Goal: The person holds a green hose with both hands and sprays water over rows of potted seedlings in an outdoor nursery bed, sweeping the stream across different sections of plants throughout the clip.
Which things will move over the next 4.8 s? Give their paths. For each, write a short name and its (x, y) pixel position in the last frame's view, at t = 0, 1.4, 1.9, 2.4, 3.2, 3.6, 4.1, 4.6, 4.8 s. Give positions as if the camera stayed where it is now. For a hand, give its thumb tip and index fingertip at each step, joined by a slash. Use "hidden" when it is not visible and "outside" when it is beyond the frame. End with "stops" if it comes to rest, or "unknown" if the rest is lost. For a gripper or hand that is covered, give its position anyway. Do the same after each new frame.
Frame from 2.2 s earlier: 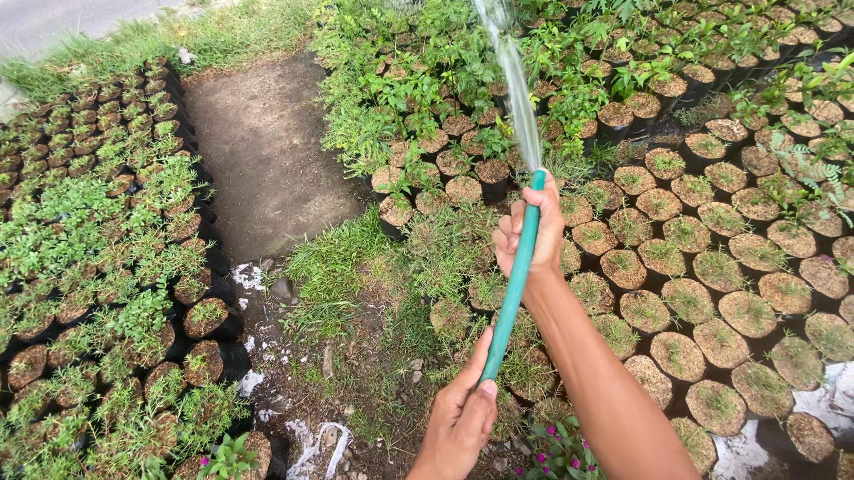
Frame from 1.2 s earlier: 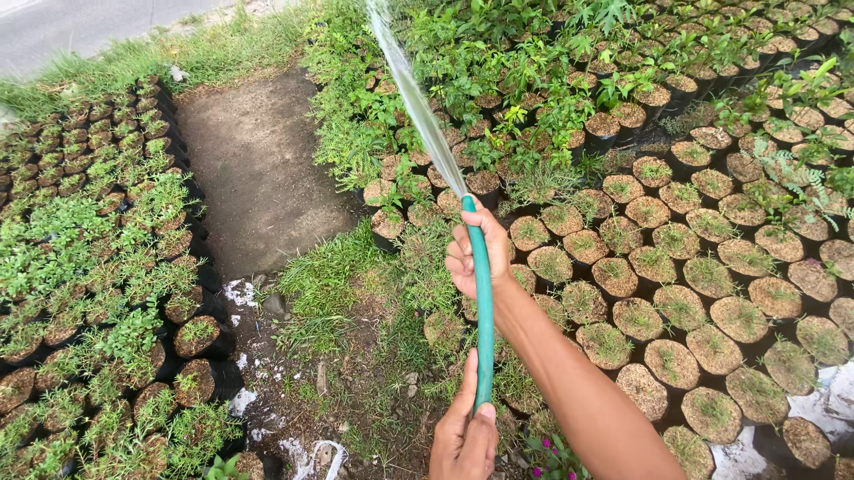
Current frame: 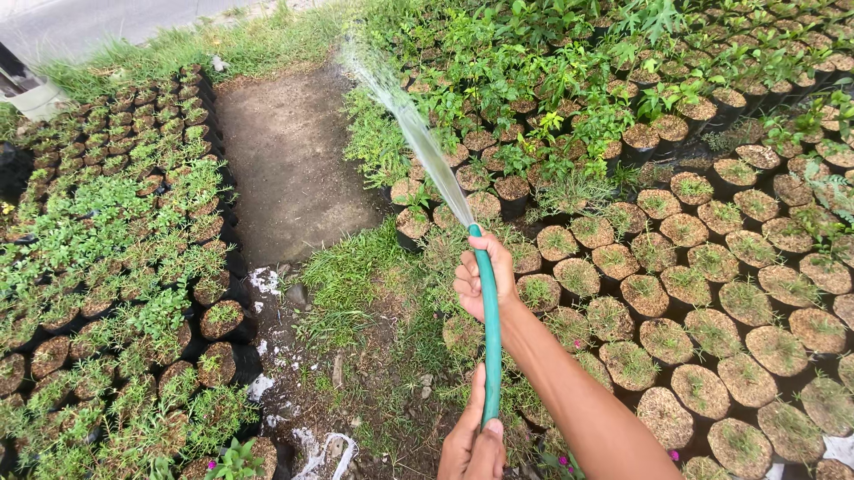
green garden hose: (492, 324) (497, 318) (494, 319) (489, 319) (509, 319) (528, 320) (559, 325) (588, 326) (590, 327)
left hand: (494, 426)/(481, 371) (494, 434)/(482, 377) (493, 438)/(482, 380) (487, 434)/(477, 378) (494, 429)/(490, 374) (504, 428)/(501, 376) (523, 428)/(523, 377) (540, 423)/(543, 375) (546, 422)/(547, 377)
right hand: (471, 236)/(478, 240) (478, 228)/(481, 217) (475, 231)/(472, 205) (472, 231)/(474, 214) (501, 228)/(505, 209) (528, 232)/(533, 211) (569, 238)/(578, 224) (609, 244)/(617, 220) (607, 244)/(613, 225)

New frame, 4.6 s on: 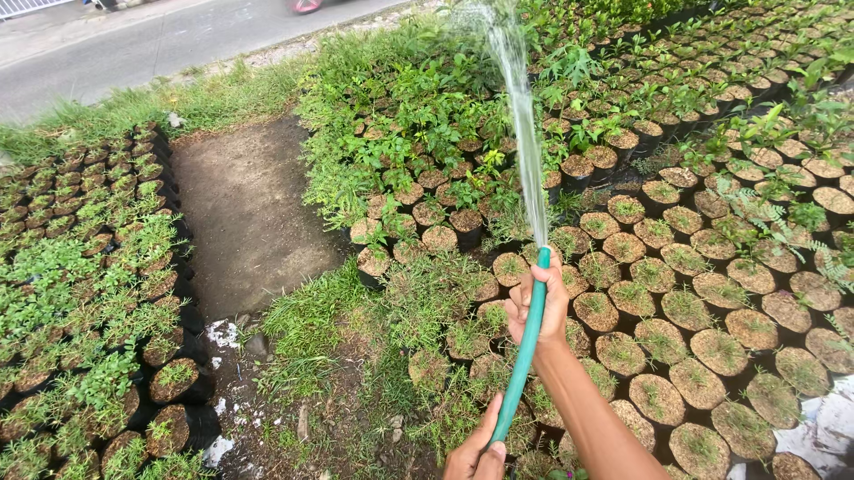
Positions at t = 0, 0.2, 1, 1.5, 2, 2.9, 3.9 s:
green garden hose: (528, 345) (531, 346) (517, 358) (504, 361) (514, 344) (546, 339) (528, 349)
left hand: (495, 448)/(496, 399) (501, 447)/(500, 400) (515, 447)/(501, 403) (511, 443)/(492, 402) (497, 436)/(491, 392) (512, 426)/(511, 386) (525, 440)/(508, 394)
right hand: (535, 266)/(542, 243) (535, 266)/(539, 248) (498, 275)/(507, 284) (477, 278)/(486, 296) (515, 263)/(520, 263) (562, 264)/(569, 255) (517, 266)/(523, 287)

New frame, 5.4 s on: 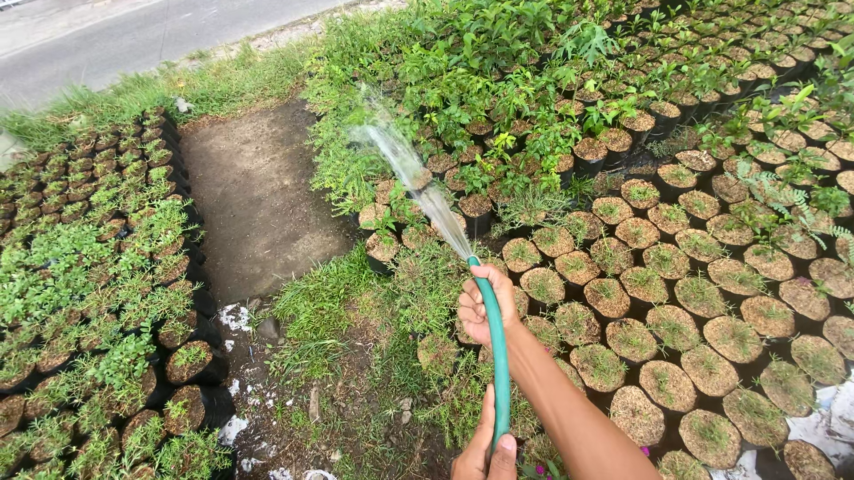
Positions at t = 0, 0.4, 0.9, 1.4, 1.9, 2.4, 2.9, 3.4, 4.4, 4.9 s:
green garden hose: (499, 347) (494, 344) (488, 338) (481, 336) (479, 324) (480, 312) (491, 316) (494, 313) (472, 325) (483, 321)
left hand: (507, 431)/(486, 390) (500, 433)/(480, 391) (492, 430)/(475, 388) (481, 432)/(466, 390) (475, 416)/(463, 378) (470, 400)/(459, 368) (475, 400)/(468, 367) (482, 400)/(473, 366) (479, 411)/(460, 374) (489, 409)/(469, 372)
right hand: (474, 266)/(481, 280) (471, 263)/(477, 273) (466, 258)/(469, 263) (462, 257)/(468, 262) (460, 243)/(460, 232) (469, 233)/(471, 215) (484, 236)/(491, 225) (483, 233)/(488, 216) (444, 246)/(450, 250) (460, 246)/(462, 238)

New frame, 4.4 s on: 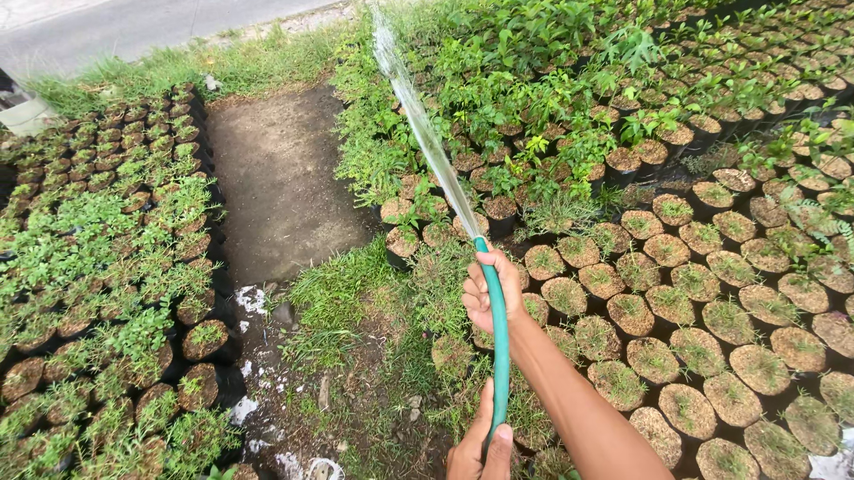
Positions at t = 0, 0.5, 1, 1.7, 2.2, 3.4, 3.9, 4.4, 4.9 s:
green garden hose: (502, 335) (514, 332) (544, 330) (568, 331) (558, 327) (566, 325) (561, 328) (541, 332) (524, 330)
left hand: (504, 424)/(485, 383) (514, 424)/(494, 382) (532, 417)/(516, 377) (543, 416)/(531, 378) (539, 410)/(526, 372) (548, 409)/(536, 369) (542, 411)/(530, 369) (526, 416)/(513, 375) (510, 419)/(499, 378)
right hand: (479, 251)/(485, 255) (496, 253)/(498, 245) (536, 249)/(537, 222) (569, 251)/(576, 240) (558, 247)/(560, 231) (566, 241)/(570, 233) (561, 242)/(568, 238) (538, 246)/(541, 233) (515, 246)/(520, 241)

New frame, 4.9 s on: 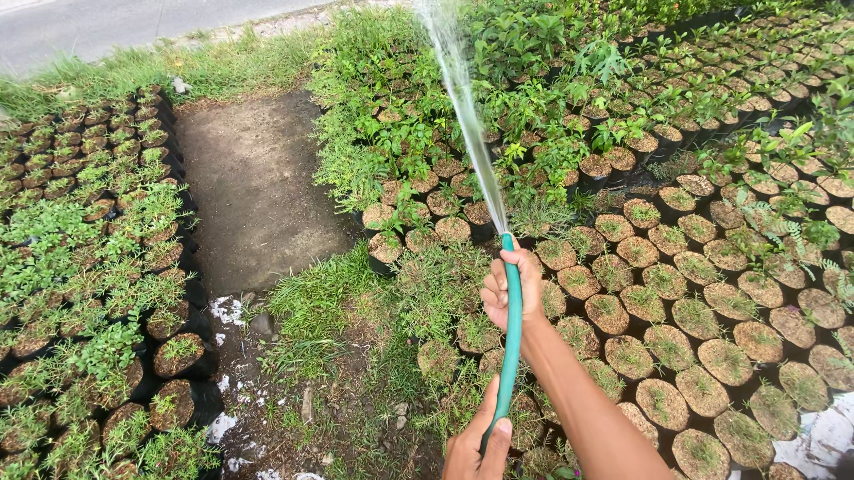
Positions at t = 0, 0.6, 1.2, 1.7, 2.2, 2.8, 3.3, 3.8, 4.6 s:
green garden hose: (514, 331) (498, 329) (498, 330) (499, 333) (489, 331) (483, 334) (478, 337) (473, 336) (462, 343)
left hand: (503, 419)/(490, 379) (494, 418)/(477, 380) (487, 417)/(474, 380) (481, 420)/(472, 382) (481, 419)/(467, 385) (482, 423)/(464, 386) (480, 425)/(462, 388) (478, 423)/(458, 387) (468, 426)/(446, 388)
right hand: (503, 250)/(507, 245) (482, 250)/(484, 241) (487, 251)/(488, 235) (493, 251)/(498, 243) (475, 254)/(473, 237) (463, 256)/(466, 251) (453, 257)/(460, 266) (449, 261)/(455, 262) (442, 265)/(446, 263)

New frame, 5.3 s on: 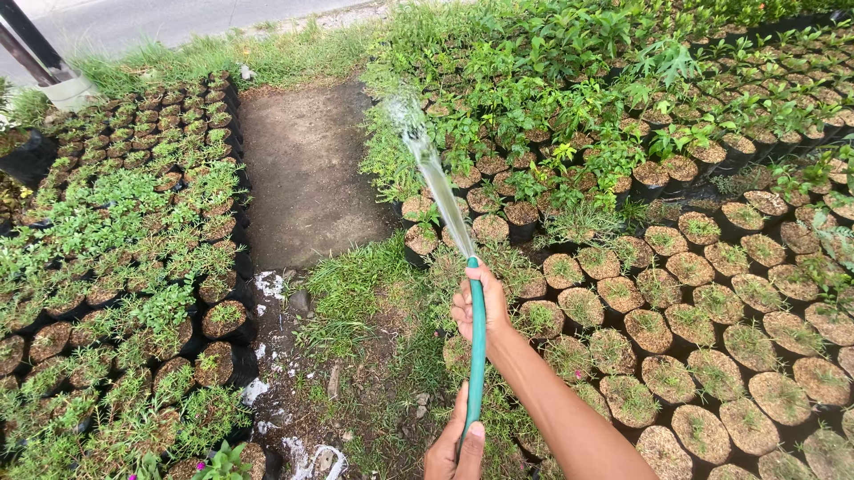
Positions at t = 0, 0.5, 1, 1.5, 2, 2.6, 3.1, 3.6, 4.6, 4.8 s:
green garden hose: (478, 347) (479, 340) (476, 336) (478, 332) (486, 330) (485, 329) (481, 332) (477, 338) (452, 346) (446, 346)
left hand: (477, 421)/(461, 386) (478, 421)/(462, 387) (476, 418)/(460, 382) (476, 419)/(459, 381) (478, 423)/(464, 386) (478, 421)/(461, 385) (475, 420)/(459, 382) (471, 421)/(456, 385) (450, 422)/(439, 387) (444, 422)/(432, 389)
right hand: (466, 269)/(467, 261) (468, 263)/(472, 255) (465, 260)/(465, 242) (469, 249)/(471, 230) (479, 251)/(484, 232) (476, 249)/(479, 227) (470, 250)/(474, 228) (468, 260)/(472, 244) (443, 275)/(447, 285) (435, 274)/(440, 282)

